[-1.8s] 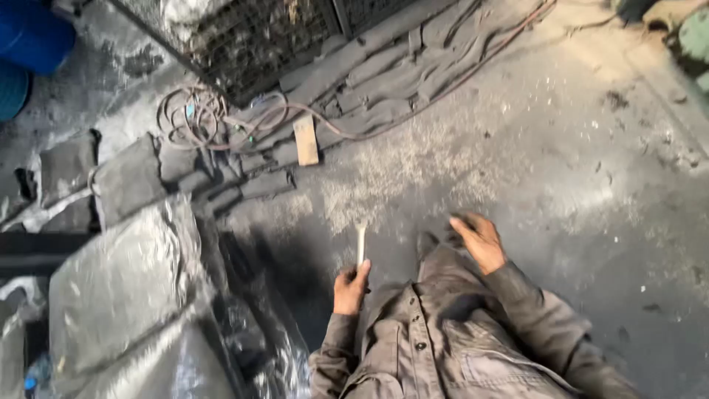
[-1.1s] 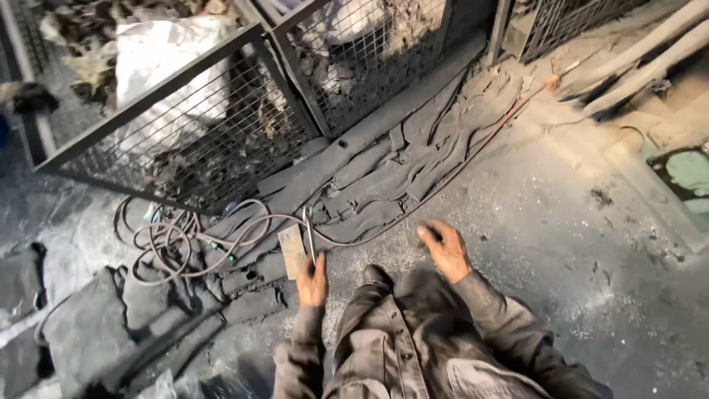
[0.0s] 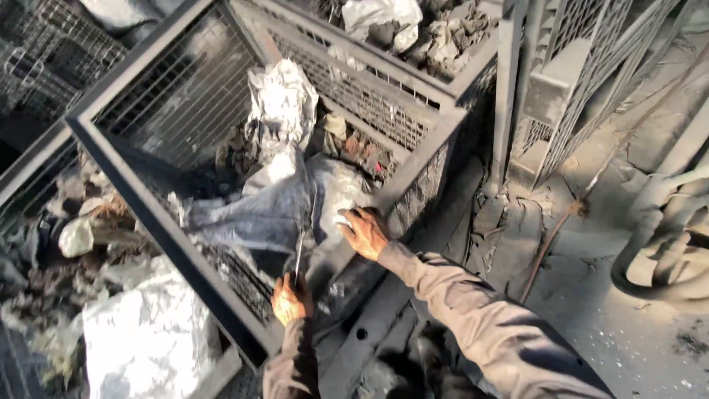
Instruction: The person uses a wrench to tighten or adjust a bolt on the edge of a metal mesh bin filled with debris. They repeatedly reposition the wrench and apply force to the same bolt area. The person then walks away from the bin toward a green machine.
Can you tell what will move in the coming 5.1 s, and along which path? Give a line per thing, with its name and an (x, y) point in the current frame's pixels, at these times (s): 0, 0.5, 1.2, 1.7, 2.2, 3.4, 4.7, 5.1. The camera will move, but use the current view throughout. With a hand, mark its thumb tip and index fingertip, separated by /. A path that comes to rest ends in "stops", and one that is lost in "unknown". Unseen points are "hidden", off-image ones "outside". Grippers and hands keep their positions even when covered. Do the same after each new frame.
left hand: (300, 276)/(287, 273) (306, 274)/(299, 274) (309, 273)/(301, 274) stops
right hand: (339, 226)/(340, 212) (332, 217)/(338, 210) stops

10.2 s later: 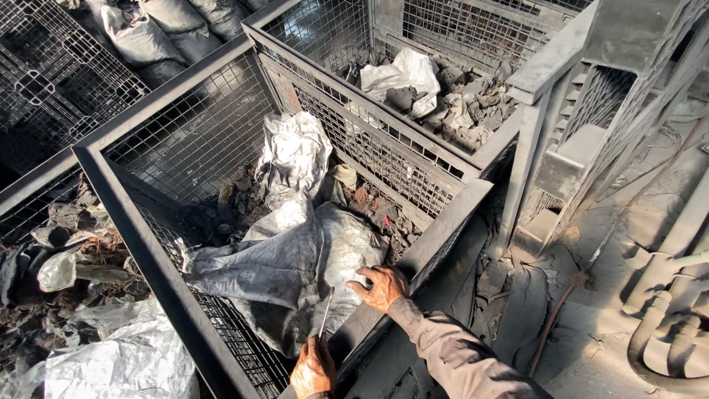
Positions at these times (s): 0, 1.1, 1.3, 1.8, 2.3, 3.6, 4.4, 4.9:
right hand: (347, 285)/(358, 274) (354, 297)/(354, 274) (352, 290)/(353, 275) (344, 307)/(345, 286) (349, 305)/(352, 291) (351, 306)/(339, 291) (347, 300)/(351, 288) (347, 298)/(352, 287)

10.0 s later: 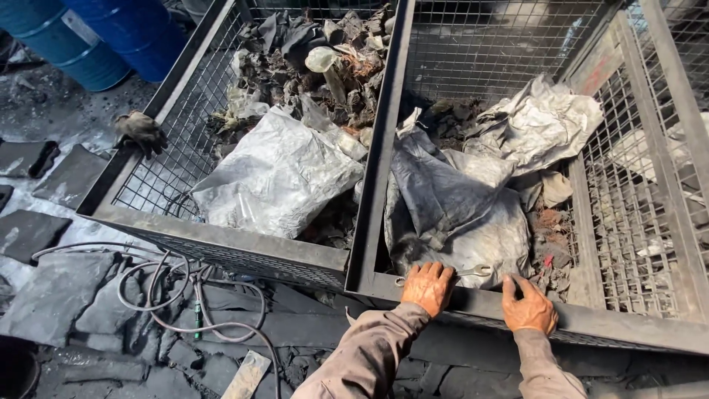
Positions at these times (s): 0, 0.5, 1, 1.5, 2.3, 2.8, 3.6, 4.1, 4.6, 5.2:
silver combination wrench: (454, 274) (448, 278) (449, 277) (451, 274) (446, 274) (437, 272) (440, 278) (450, 281) stops
left hand: (450, 285)/(451, 272) (446, 280)/(448, 266) (447, 280)/(450, 272) (453, 280)/(445, 272) (448, 275)/(444, 264) (439, 279)/(435, 269) (433, 286)/(432, 273) (447, 286)/(441, 276) stops
right hand: (506, 278)/(514, 273) (506, 275)/(515, 270) (506, 274)/(516, 271) (497, 275)/(511, 271) (497, 270)/(512, 270) (489, 274)/(503, 272) (495, 280)/(505, 281) stops

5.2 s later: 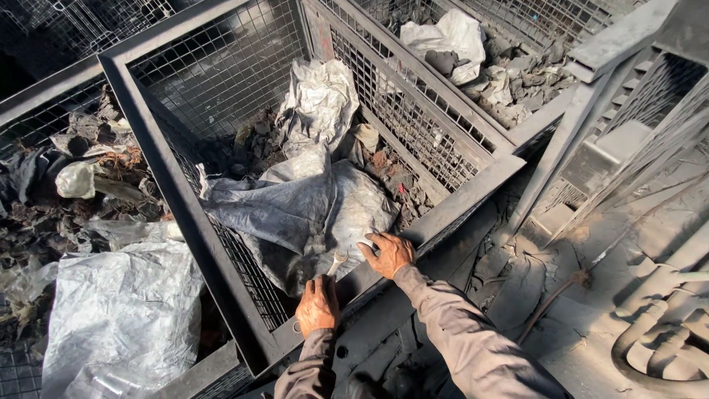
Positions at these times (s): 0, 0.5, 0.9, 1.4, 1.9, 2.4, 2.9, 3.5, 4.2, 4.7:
silver combination wrench: (330, 276) (331, 276) (328, 275) (320, 276) (316, 282) (321, 280) (319, 283) (319, 287) (321, 284) (325, 283)

